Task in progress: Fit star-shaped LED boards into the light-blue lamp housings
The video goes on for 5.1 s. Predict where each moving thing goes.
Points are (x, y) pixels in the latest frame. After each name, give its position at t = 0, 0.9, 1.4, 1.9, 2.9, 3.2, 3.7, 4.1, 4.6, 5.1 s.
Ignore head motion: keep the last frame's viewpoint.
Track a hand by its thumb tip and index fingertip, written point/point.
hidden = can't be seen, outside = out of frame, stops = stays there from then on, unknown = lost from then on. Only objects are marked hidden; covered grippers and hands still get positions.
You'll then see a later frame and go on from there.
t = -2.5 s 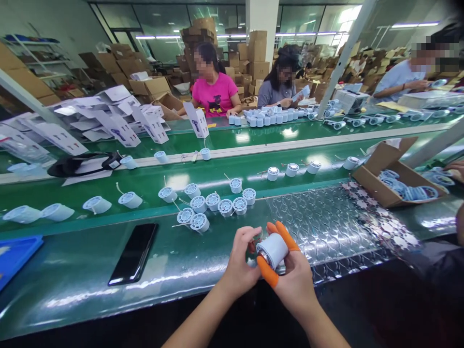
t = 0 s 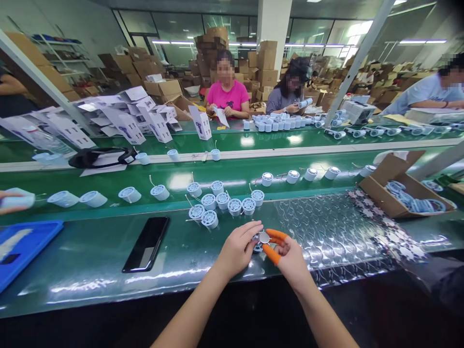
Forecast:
light-blue lamp housing: (257, 244) (257, 241) (261, 243) (291, 230) (259, 179) stops
light-blue lamp housing: (217, 188) (217, 188) (217, 188) (217, 188) (250, 194) (254, 239) (256, 243) (261, 242) stops
star-shaped LED board: (264, 237) (258, 241) (262, 245) (282, 235) (253, 175) hidden hidden hidden hidden hidden
star-shaped LED board: hidden hidden hidden hidden (388, 236) (325, 229) (302, 235) (302, 237) (277, 234) (264, 240)
left hand: (252, 239)/(263, 228) (249, 242)/(259, 235) (267, 255)/(266, 236) (276, 237)/(287, 218) (250, 200)/(245, 186) (257, 247)/(256, 232) (254, 234)/(254, 236) (251, 234)/(252, 238) (250, 239)/(252, 222) (250, 238)/(256, 237)
right hand: (265, 246)/(269, 232) (261, 247)/(258, 240) (262, 252)/(268, 229) (284, 246)/(302, 220) (383, 236)/(384, 233) (327, 223)/(328, 223) (309, 243)/(308, 230) (302, 241)/(302, 236) (280, 242)/(279, 233) (270, 250)/(261, 242)

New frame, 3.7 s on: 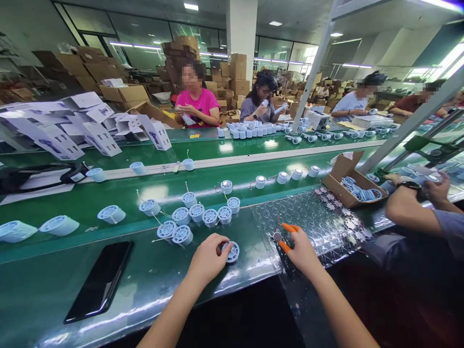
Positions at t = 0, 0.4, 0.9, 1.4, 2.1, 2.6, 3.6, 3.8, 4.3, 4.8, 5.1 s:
light-blue lamp housing: (231, 252) (235, 251) (235, 251) (236, 249) (236, 249) (234, 251) (255, 248) (264, 236) (227, 185) (234, 187) (234, 187)
light-blue lamp housing: (190, 199) (190, 199) (190, 199) (190, 199) (190, 199) (190, 199) (190, 199) (190, 199) (209, 199) (224, 199) (226, 248)
star-shaped LED board: (277, 236) (278, 237) (251, 239) (239, 248) (237, 248) (236, 249) (252, 261) (261, 236) (225, 184) hidden hidden
star-shaped LED board: hidden hidden hidden hidden hidden hidden hidden hidden (343, 231) (320, 235) (286, 238)
left hand: (230, 243)/(231, 246) (228, 244)/(230, 248) (225, 250)/(227, 232) (225, 249)/(232, 246) (241, 261)/(240, 242) (241, 260)/(241, 246) (259, 271)/(251, 235) (262, 244)/(265, 222) (230, 191)/(225, 180) (229, 206)/(225, 195) (235, 254)/(229, 242)
right hand: (284, 242)/(282, 230) (278, 242)/(277, 236) (255, 247)/(254, 238) (245, 257)/(237, 251) (240, 251)/(236, 247) (241, 248)/(232, 246) (251, 264)/(263, 228) (268, 242)/(276, 219) (343, 234)/(345, 231) (313, 240)/(311, 233) (291, 234)/(287, 225)

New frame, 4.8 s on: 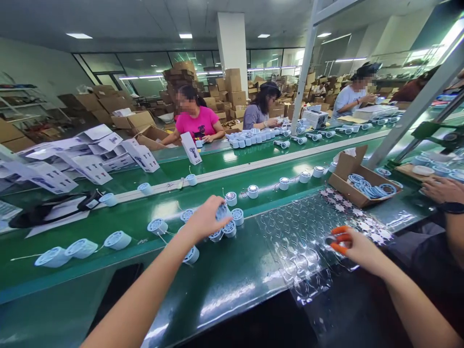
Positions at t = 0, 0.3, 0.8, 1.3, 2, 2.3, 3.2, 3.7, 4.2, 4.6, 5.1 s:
light-blue lamp housing: (223, 214) (229, 264) (233, 271) (236, 271) (233, 270) (234, 269) (245, 269) (259, 272) (227, 193) (228, 201) (228, 201)
light-blue lamp housing: (188, 216) (188, 216) (188, 216) (188, 216) (188, 216) (188, 216) (188, 216) (188, 216) (206, 206) (215, 202) (227, 265)
star-shaped LED board: (330, 241) (294, 247) (294, 249) (266, 258) (239, 269) (238, 266) (250, 276) (262, 273) (223, 191) hidden hidden
left hand: (230, 219)/(225, 208) (241, 269)/(234, 256) (230, 253)/(227, 266) (231, 270)/(244, 253) (225, 266)/(232, 256) (228, 267)/(238, 257) (254, 288)/(246, 259) (265, 284)/(262, 256) (232, 196)/(225, 189) (221, 203)/(212, 197) (233, 272)/(229, 255)
right hand: (322, 247)/(320, 239) (299, 242)/(293, 232) (299, 255)/(296, 246) (272, 267)/(271, 258) (245, 276)/(240, 270) (244, 274)/(239, 267) (247, 278)/(263, 243) (261, 272)/(273, 241) (341, 240)/(346, 229) (365, 234)/(356, 222) (352, 228)/(350, 225)

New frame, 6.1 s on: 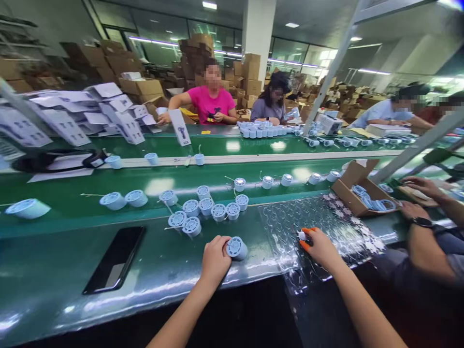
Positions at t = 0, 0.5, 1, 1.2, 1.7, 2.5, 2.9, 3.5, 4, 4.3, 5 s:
light-blue lamp housing: (236, 248) (245, 255) (243, 256) (244, 256) (245, 255) (245, 256) (243, 258) (240, 257) (250, 249) (255, 250) (255, 259)
star-shaped LED board: (302, 236) (277, 233) (249, 252) (248, 253) (246, 253) (245, 255) (245, 257) (242, 256) (248, 261) (253, 263) (254, 271)
left hand: (225, 246)/(232, 243) (232, 244)/(240, 238) (234, 247)/(243, 243) (235, 246)/(242, 246) (238, 252)/(248, 246) (247, 268)/(250, 253) (243, 264)/(242, 254) (243, 267)/(236, 262) (252, 282)/(244, 242) (259, 282)/(251, 234) (252, 276)/(253, 247)
right hand: (302, 240)/(300, 231) (279, 238)/(278, 228) (255, 261)/(249, 250) (253, 259)/(248, 253) (250, 259)/(245, 255) (249, 259)/(245, 255) (247, 267)/(251, 248) (242, 264)/(241, 251) (248, 266)/(263, 236) (253, 271)/(265, 236) (253, 274)/(259, 248)

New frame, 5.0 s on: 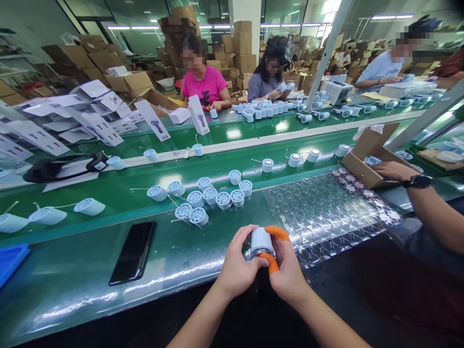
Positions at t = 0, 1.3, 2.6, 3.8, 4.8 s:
light-blue lamp housing: (262, 243) (220, 171) (235, 168) stops
light-blue lamp housing: (235, 177) hidden (238, 228) (252, 237) (276, 231)
star-shaped LED board: (262, 253) (224, 166) hidden hidden hidden
star-shaped LED board: hidden (390, 218) (298, 221) (257, 234) (269, 241)
left hand: (262, 258)/(260, 231) (234, 163)/(224, 162) (234, 226)/(240, 217) (241, 227)/(249, 229) (270, 246)/(267, 226)
right hand: (261, 257)/(266, 231) (391, 223)/(388, 221) (296, 225)/(300, 213) (259, 241)/(258, 233) (264, 244)/(277, 213)

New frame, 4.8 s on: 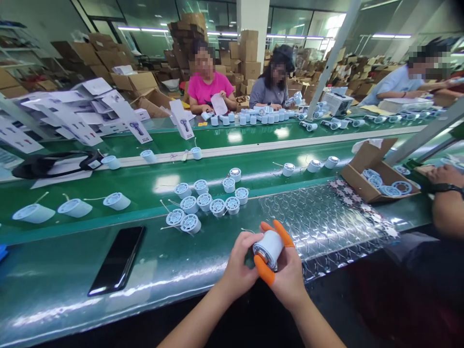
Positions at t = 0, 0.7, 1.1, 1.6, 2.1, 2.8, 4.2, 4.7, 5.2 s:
light-blue lamp housing: (269, 248) (272, 172) (269, 175) stops
light-blue lamp housing: (229, 184) (233, 181) (234, 180) (251, 206) (239, 209) (235, 251) (246, 250) (246, 252) (269, 251)
star-shaped LED board: (262, 256) (258, 173) hidden hidden hidden hidden hidden hidden hidden
star-shaped LED board: hidden hidden (383, 228) (386, 231) (335, 223) (299, 239) (249, 249) (248, 251) (264, 260)
left hand: (262, 261)/(260, 240) (261, 179)/(257, 173) (240, 183)/(233, 175) (254, 209)/(256, 194) (244, 216)/(243, 200) (229, 240)/(231, 247) (239, 252)/(250, 241) (250, 265)/(251, 245) (267, 265)/(261, 243)
right hand: (256, 260)/(271, 225) (373, 225)/(375, 221) (383, 229)/(390, 230) (380, 232)/(390, 230) (338, 224)/(339, 219) (291, 240)/(291, 234) (253, 257)/(248, 252) (251, 260)/(248, 250) (259, 266)/(274, 230)

